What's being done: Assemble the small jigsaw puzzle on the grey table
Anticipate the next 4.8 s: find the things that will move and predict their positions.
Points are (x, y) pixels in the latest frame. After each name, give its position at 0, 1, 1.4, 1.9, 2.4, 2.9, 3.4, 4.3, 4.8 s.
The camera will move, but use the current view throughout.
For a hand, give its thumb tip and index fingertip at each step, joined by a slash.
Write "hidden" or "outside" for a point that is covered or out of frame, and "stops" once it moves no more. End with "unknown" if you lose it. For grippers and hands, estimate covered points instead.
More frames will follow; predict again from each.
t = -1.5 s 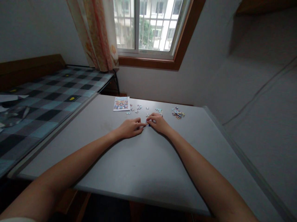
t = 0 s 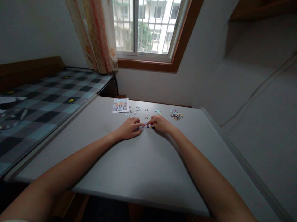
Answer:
right hand: (153, 124)/(145, 126) (162, 119)/(160, 122) stops

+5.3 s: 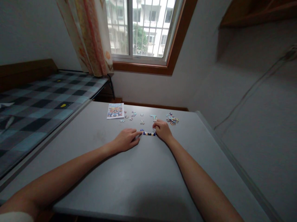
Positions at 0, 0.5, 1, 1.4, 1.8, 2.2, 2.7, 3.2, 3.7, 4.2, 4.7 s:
left hand: (139, 138)/(143, 134) (139, 138)/(142, 134) (138, 137)/(142, 133) (138, 137)/(142, 133) (138, 137)/(142, 133) (138, 137)/(142, 133) (139, 138)/(142, 133) (138, 137)/(142, 133) (138, 137)/(142, 133) (138, 137)/(142, 134) (132, 129)/(132, 121)
right hand: (158, 127)/(153, 130) (157, 127)/(153, 130) (157, 127)/(153, 130) (157, 126)/(153, 130) (157, 126)/(153, 129) (163, 123)/(157, 123) (159, 123)/(154, 124) stops

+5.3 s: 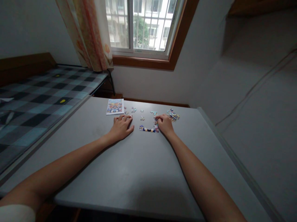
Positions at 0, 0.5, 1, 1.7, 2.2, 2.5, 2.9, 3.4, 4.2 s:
blue and white jigsaw piece: (133, 108) (133, 108) (133, 108) (131, 107) (147, 120) (148, 124) stops
left hand: (133, 126)/(133, 119) (133, 126)/(133, 119) (133, 125)/(129, 129) (133, 126)/(130, 129) (133, 126)/(130, 129) (133, 126)/(130, 129) (133, 127)/(130, 130) (134, 128)/(132, 130) (138, 133)/(141, 131)
right hand: (160, 119)/(155, 119) (160, 119)/(155, 118) (136, 108)/(136, 108) (132, 107)/(130, 106) (148, 120)/(146, 119) (150, 123)/(149, 123) (151, 123)/(151, 124) (150, 125)/(150, 125) (150, 124)/(148, 123)

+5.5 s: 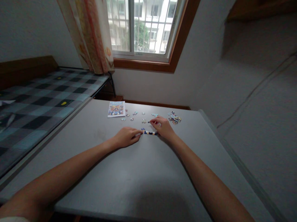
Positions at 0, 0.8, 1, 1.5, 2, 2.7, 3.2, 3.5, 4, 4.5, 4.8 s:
blue and white jigsaw piece: (149, 122) (143, 126) (143, 126) (143, 127) (142, 128) (146, 118) (135, 124) stops
left hand: (139, 136)/(143, 134) (140, 136)/(144, 134) (139, 136)/(144, 134) (139, 136)/(143, 134) (139, 136)/(143, 134) (139, 136)/(143, 134) (139, 136)/(144, 135) (139, 135)/(142, 132) (135, 130)/(136, 126) (135, 129)/(136, 125) (136, 130)/(137, 127)
right hand: (151, 123)/(149, 123) (146, 126)/(144, 128) (145, 126)/(143, 127) (145, 126)/(143, 128) (145, 127)/(143, 129) (148, 118)/(146, 117) (147, 119)/(142, 119) (144, 121)/(139, 122) (163, 113)/(159, 112) stops

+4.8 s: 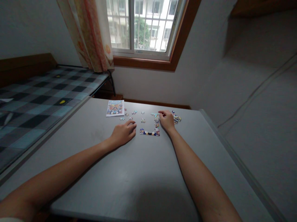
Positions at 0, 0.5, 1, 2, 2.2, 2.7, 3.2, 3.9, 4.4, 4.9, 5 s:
blue and white jigsaw piece: (135, 124) (136, 127) (136, 128) (137, 130) (138, 131) (138, 131) (138, 129) (141, 121) (145, 111) (143, 116) (143, 117)
left hand: (135, 130)/(136, 127) (135, 130)/(137, 126) (135, 129)/(134, 128) (135, 130)/(135, 131) (136, 131)/(137, 132) (136, 131)/(138, 132) (136, 129)/(137, 131) (138, 130)/(140, 126) (144, 129)/(143, 123) stops
right hand: (161, 114)/(158, 113) (161, 114)/(157, 113) (160, 114)/(157, 113) (160, 114)/(157, 113) (160, 114)/(157, 113) (160, 114)/(157, 113) (142, 124)/(141, 125) (143, 121)/(141, 121) (146, 112)/(145, 111) (145, 117)/(143, 116) (145, 117)/(142, 117)

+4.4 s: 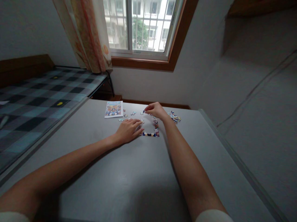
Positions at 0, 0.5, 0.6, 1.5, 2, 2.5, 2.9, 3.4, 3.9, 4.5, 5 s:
blue and white jigsaw piece: (144, 112) (142, 117) (142, 118) (142, 120) (142, 120) (141, 119) (141, 120) hidden hidden hidden (135, 117)
left hand: (143, 130)/(142, 125) (142, 130)/(143, 125) (142, 130)/(143, 126) (142, 130)/(143, 125) (143, 130)/(143, 125) (142, 130)/(142, 125) (142, 130)/(143, 126) (139, 127)/(139, 127) (138, 128)/(135, 131) (136, 124)/(134, 128) (132, 120)/(133, 116)
right hand: (145, 113)/(144, 112) (144, 118)/(142, 117) (144, 118)/(141, 118) (144, 118)/(141, 118) (143, 118)/(141, 118) (143, 117)/(140, 118) (144, 118)/(139, 120) (142, 115)/(135, 115) (139, 117)/(133, 116) (137, 119)/(136, 119) (137, 117)/(137, 117)

